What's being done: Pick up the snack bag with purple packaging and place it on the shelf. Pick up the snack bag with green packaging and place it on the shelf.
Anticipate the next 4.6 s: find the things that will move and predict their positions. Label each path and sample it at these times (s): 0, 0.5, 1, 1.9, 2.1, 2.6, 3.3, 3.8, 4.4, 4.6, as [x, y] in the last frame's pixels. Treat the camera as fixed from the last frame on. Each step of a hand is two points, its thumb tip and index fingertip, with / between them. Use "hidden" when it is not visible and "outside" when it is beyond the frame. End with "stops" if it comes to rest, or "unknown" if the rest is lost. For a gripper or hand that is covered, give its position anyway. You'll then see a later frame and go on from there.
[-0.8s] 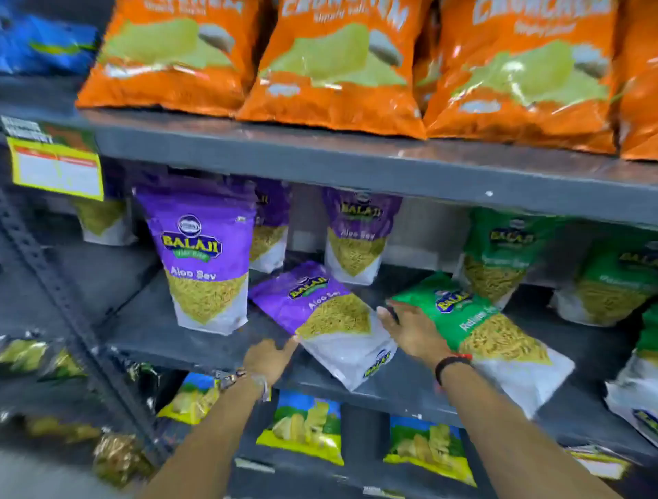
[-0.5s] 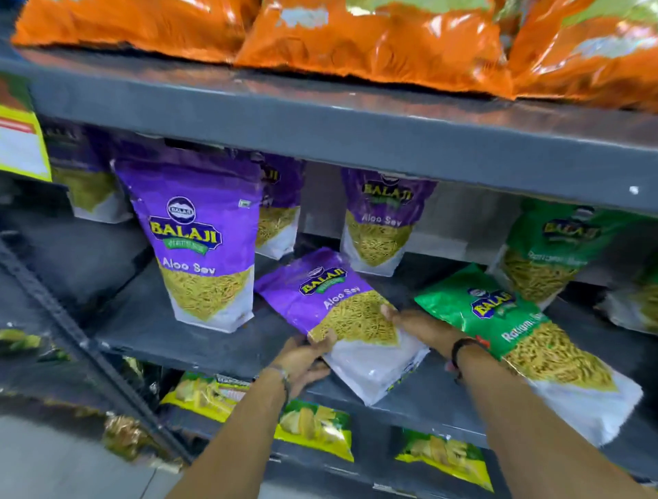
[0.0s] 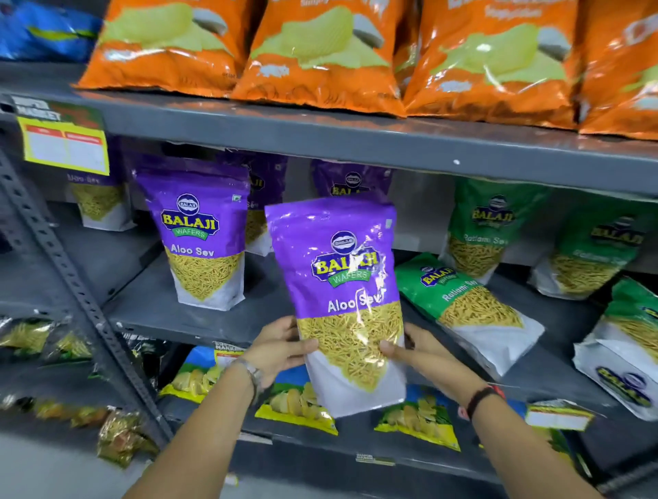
purple Balaji Aloo Sev bag: [344, 303] [364, 303] [322, 255] [330, 252] stops
green Balaji Ratlami Sev bag: [468, 307] [468, 307] [468, 307] [464, 309] [474, 307] [485, 277] [471, 270] stops
green Balaji Ratlami Sev bag: [627, 345] [627, 345] [627, 345] [627, 345] [627, 345] [627, 345] [627, 345] [628, 357] outside outside
left hand: [318, 346]/[318, 326] [322, 349]/[322, 321] [291, 288]/[292, 268] [470, 330]/[468, 325] [471, 343]/[461, 321] [460, 312]/[457, 284] [502, 352]/[496, 355] [647, 340]/[600, 342] outside outside
right hand: [373, 348]/[376, 334] [384, 370]/[388, 335] [334, 298]/[346, 280] [500, 314]/[496, 322] [512, 337]/[510, 329] [503, 323]/[514, 298] [559, 314]/[565, 297] outside outside outside

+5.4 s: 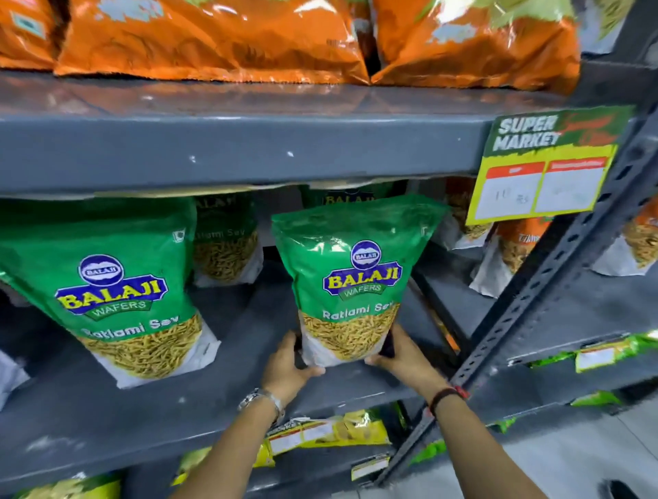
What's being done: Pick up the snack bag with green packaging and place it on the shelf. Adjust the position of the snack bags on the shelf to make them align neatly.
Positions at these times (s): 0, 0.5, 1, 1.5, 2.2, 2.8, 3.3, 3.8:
purple Balaji Aloo Sev bag: [8, 376] [8, 376] [8, 376] [8, 376] [8, 376] [8, 376] [8, 376] outside
green Balaji Ratlami Sev bag: [115, 303] [115, 303] [115, 303] [115, 303] [219, 300] [222, 294] [238, 295] [238, 295]
green Balaji Ratlami Sev bag: [356, 288] [395, 284] [400, 282] [400, 282] [400, 282] [400, 282] [400, 282] hidden
left hand: [323, 370]/[304, 332] [354, 357]/[333, 329] [331, 360]/[306, 327] [154, 395]/[96, 356] [209, 380]/[177, 345] [197, 383]/[166, 345] outside outside
right hand: [360, 362]/[376, 319] [392, 356]/[408, 320] [401, 361]/[422, 335] [205, 385]/[237, 325] [245, 382]/[266, 339] [249, 373]/[285, 324] [51, 410]/[76, 368] outside/[14, 372]

